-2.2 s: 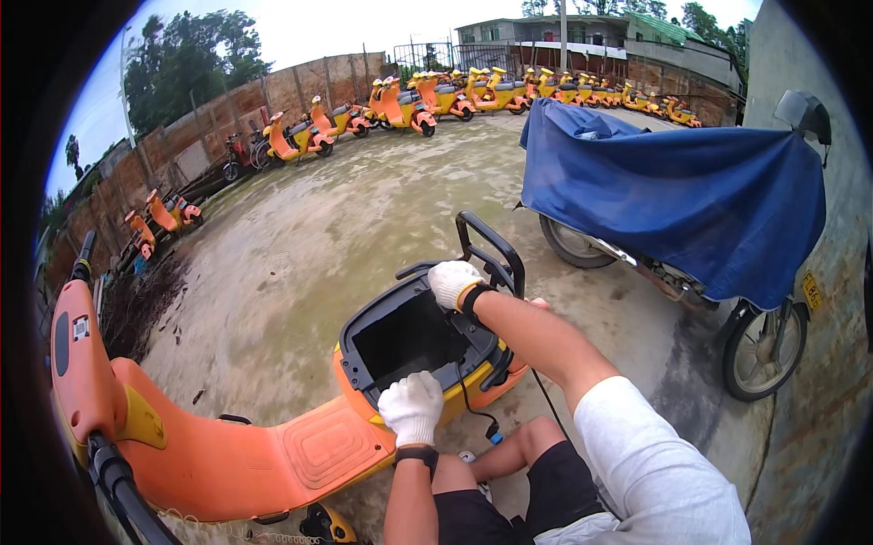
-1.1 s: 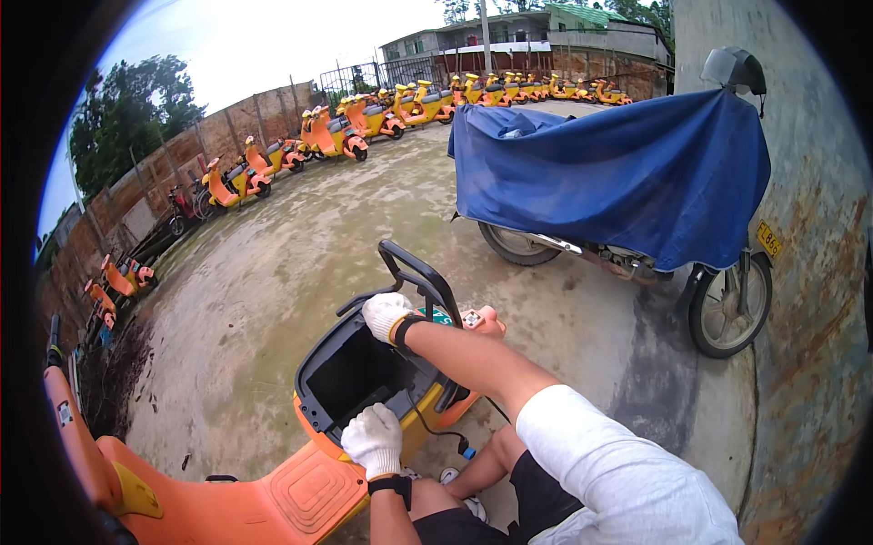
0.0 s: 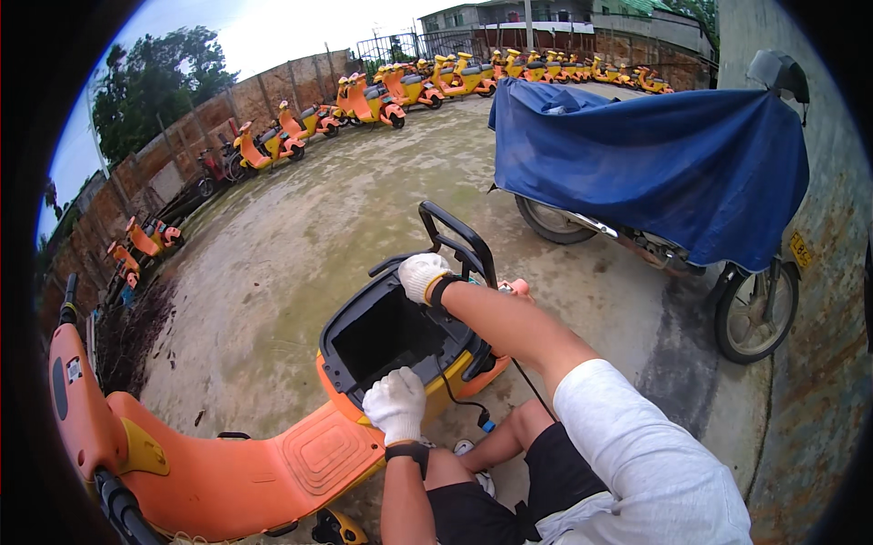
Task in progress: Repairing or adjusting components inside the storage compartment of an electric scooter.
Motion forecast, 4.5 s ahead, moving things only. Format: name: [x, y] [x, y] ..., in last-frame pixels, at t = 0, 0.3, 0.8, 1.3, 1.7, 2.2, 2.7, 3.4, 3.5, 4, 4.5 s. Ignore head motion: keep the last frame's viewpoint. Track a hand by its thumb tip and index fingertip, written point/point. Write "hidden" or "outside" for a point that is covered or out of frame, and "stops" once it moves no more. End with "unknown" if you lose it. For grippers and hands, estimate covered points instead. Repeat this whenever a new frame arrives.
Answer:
right hand: [411, 285]/[413, 280] [413, 283]/[415, 280] [414, 282]/[416, 278] [418, 282]/[419, 279] [417, 284]/[417, 278] [419, 282]/[419, 279] [425, 273]/[427, 270] [426, 270]/[429, 262] stops

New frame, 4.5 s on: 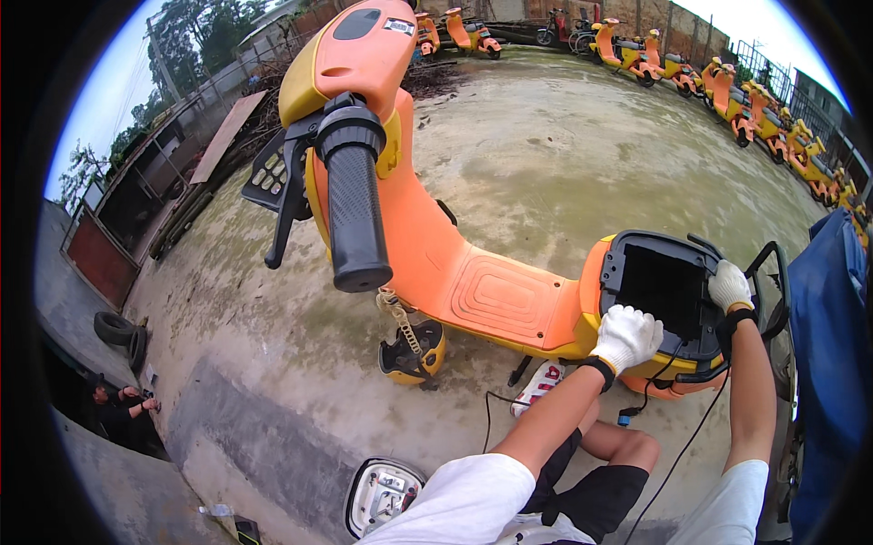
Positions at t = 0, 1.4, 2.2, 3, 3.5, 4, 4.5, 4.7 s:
small metal wrench: hidden hidden hidden [659, 310] [683, 271] [697, 278] [698, 276] [691, 270]
left hand: [657, 324]/[640, 333] [651, 323]/[635, 332] [648, 321]/[631, 330] [664, 322]/[668, 322] [681, 283]/[681, 289] [692, 280]/[689, 294] [694, 278]/[685, 291] [688, 265]/[670, 267]
right hand: [716, 277]/[719, 275] [708, 282]/[711, 279] [705, 278]/[708, 276] [665, 339]/[668, 328] [699, 320]/[706, 316] stops

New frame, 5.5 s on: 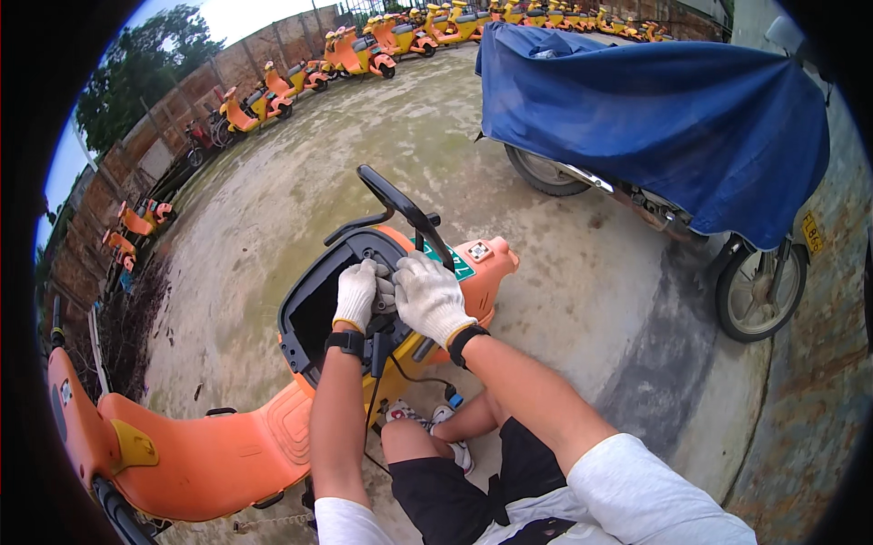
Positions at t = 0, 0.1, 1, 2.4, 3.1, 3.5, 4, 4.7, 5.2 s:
small metal wrench: [370, 258] [369, 257] [337, 240] hidden [362, 268] [337, 281] [396, 264] [389, 270] [369, 265]
left hand: [370, 261]/[383, 270] [369, 258]/[383, 269] [331, 244]/[333, 255] [358, 341]/[353, 357] stops
right hand: [401, 286]/[403, 282] [401, 287]/[403, 281] [400, 285]/[402, 282] [405, 264]/[412, 260] [354, 280]/[348, 287] [355, 299]/[358, 307] [407, 262]/[419, 266] [398, 271]/[403, 286] [352, 287]/[348, 297]

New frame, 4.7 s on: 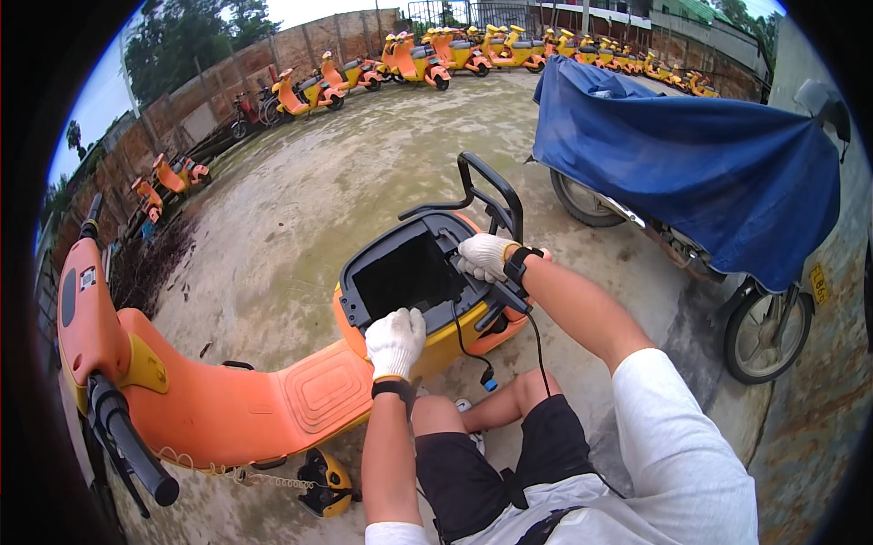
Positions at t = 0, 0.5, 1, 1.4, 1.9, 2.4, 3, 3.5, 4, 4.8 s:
small metal wrench: [453, 253] [436, 245] [413, 234] [467, 224] [445, 233] [446, 244] [437, 210] [447, 233] [448, 229] hidden
right hand: [460, 256]/[463, 269] [415, 262]/[411, 269] [404, 254]/[402, 256] [478, 234]/[478, 233] [456, 239]/[453, 232] [449, 256]/[452, 237] [428, 232]/[433, 216] [457, 242]/[458, 239] [460, 236]/[462, 231] [432, 244]/[441, 236]

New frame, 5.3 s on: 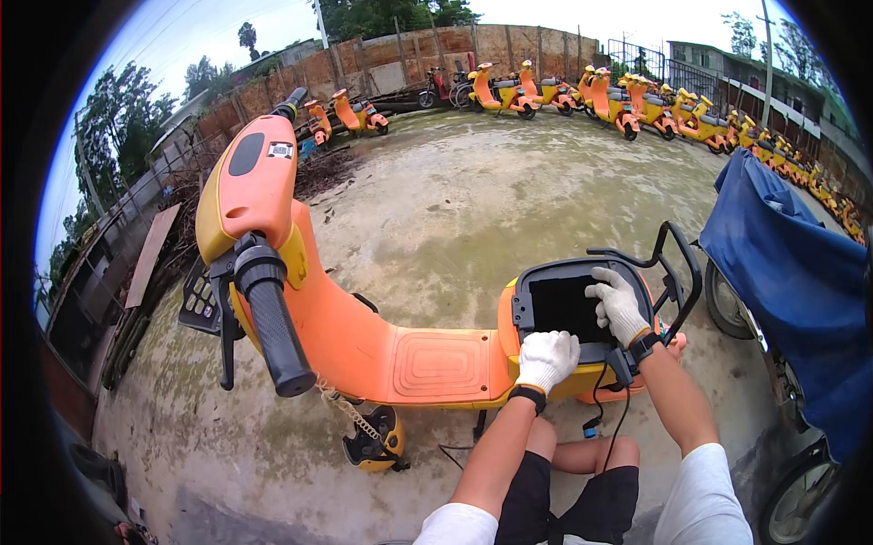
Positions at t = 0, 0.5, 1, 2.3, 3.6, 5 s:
small metal wrench: hidden [636, 333] [632, 314] [618, 283] [618, 285] [622, 279]
right hand: [598, 292]/[595, 276] [640, 337]/[636, 332] [641, 323]/[642, 316] [628, 291]/[623, 284] [617, 307]/[622, 295] [631, 286]/[629, 281]

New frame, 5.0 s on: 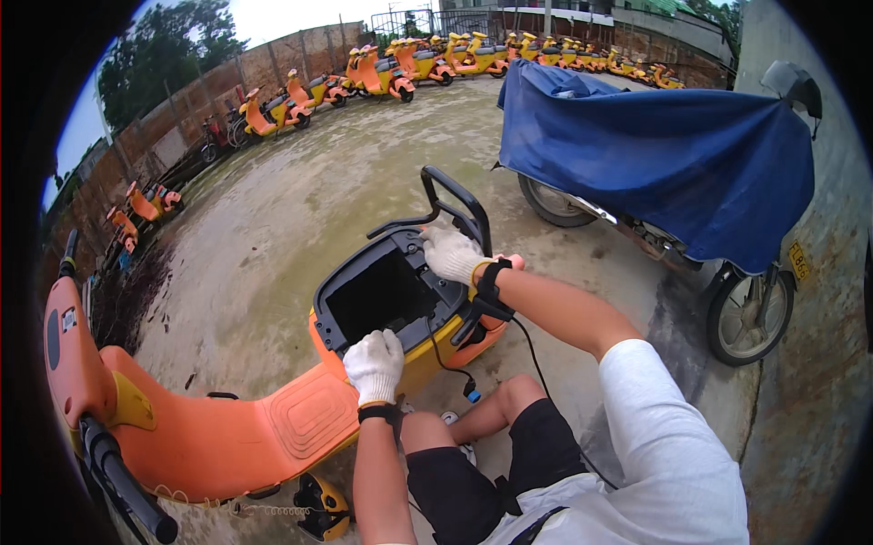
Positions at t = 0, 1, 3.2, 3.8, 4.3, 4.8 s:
small metal wrench: [416, 244] hidden hidden [381, 342] [407, 272] [408, 254]
left hand: [386, 331]/[381, 348] [388, 330]/[383, 347] [388, 330]/[383, 347] [395, 337]/[414, 323] [399, 266]/[407, 276] [407, 256]/[419, 264]
right hand: [427, 246]/[425, 242] [404, 274]/[420, 254] [407, 311]/[399, 284] [411, 352]/[412, 353] [433, 278]/[434, 268] [436, 275]/[438, 272]

